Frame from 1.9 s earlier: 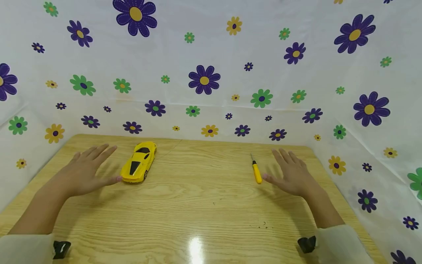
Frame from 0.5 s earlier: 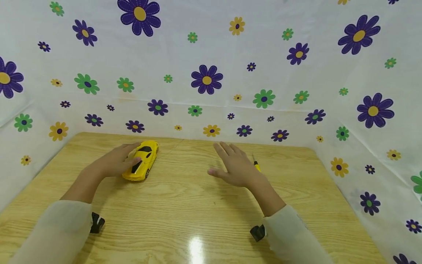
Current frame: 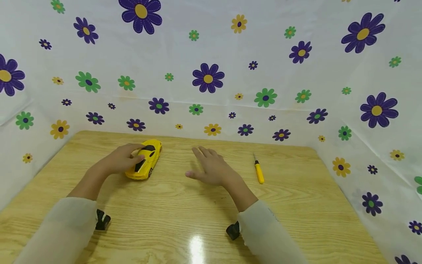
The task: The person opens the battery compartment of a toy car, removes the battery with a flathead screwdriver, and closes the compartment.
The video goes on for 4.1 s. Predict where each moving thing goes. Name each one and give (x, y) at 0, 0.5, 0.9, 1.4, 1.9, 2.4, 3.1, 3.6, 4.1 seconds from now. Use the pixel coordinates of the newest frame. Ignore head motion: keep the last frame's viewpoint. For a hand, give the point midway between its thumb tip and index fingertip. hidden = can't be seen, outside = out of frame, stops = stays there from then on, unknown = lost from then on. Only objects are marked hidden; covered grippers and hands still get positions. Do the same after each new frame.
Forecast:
yellow toy car: (145, 160) (148, 161) (153, 162) (161, 163) (166, 165) (173, 167) (188, 170) (196, 174) (206, 176)
left hand: (149, 151) (153, 152) (158, 154) (165, 155) (169, 158) (175, 160) (189, 163) (197, 166) (207, 170)
right hand: (191, 159) (177, 164) (170, 165) (169, 162) (173, 165) (180, 168) (195, 171) (202, 176) (212, 178)

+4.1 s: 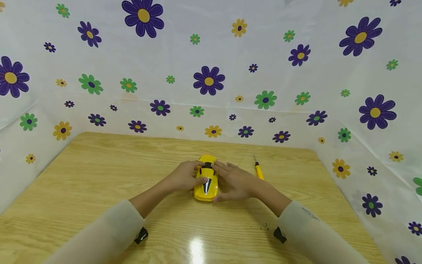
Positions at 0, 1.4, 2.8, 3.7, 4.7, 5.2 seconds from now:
left hand: (207, 171) (211, 175) (211, 174) (208, 176) (201, 180) (202, 182)
right hand: (213, 180) (219, 182) (222, 194) (223, 196) (229, 191) (232, 183)

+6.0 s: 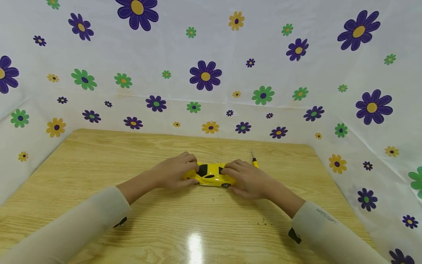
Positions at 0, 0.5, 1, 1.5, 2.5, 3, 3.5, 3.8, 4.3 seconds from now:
yellow toy car: (210, 175) (208, 176) (206, 183) (198, 188) (180, 187) (179, 187) (177, 186) (177, 184) (175, 181)
left hand: (199, 176) (196, 177) (192, 184) (184, 189) (167, 188) (166, 188) (164, 185) (164, 185) (161, 181)
right hand: (225, 179) (225, 180) (223, 188) (218, 196) (203, 195) (202, 195) (201, 193) (200, 190) (199, 184)

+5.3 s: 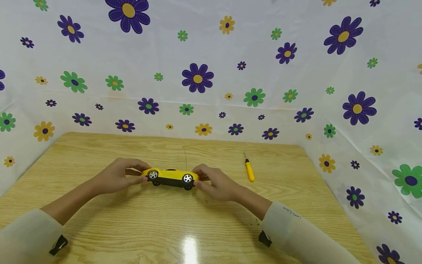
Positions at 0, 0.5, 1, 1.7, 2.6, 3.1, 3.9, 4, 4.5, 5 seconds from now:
yellow toy car: (170, 178) (170, 177) (169, 176) (167, 171) (168, 168) stops
left hand: (152, 174) (153, 170) (150, 166) (150, 165) (150, 164) (150, 163) (150, 161) (150, 161) (152, 158) (156, 153)
right hand: (195, 178) (196, 172) (195, 169) (192, 163) (191, 157) (192, 158) (188, 158) (186, 159) (187, 167) (187, 173)

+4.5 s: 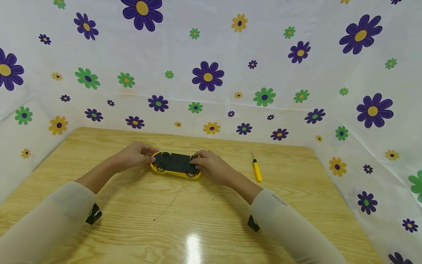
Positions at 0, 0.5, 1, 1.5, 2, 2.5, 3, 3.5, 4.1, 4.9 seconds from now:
yellow toy car: (176, 165) (177, 165) (178, 167) (179, 167) (179, 167) (181, 166) (182, 166) (181, 166) (181, 166) (188, 168)
left hand: (160, 155) (164, 150) (169, 146) (168, 142) (165, 153) (174, 158) (176, 159) (176, 160) (175, 160) (182, 162)
right hand: (195, 164) (195, 171) (192, 178) (190, 180) (190, 181) (186, 182) (186, 182) (186, 170) (186, 165) (192, 168)

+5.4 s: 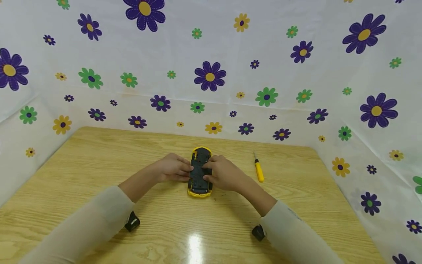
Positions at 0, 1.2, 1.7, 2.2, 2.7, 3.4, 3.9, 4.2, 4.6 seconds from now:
yellow toy car: (200, 172) (211, 182) stops
left hand: (194, 166) (205, 177) stops
right hand: (205, 172) (215, 183) (215, 180) (216, 173) (216, 176) stops

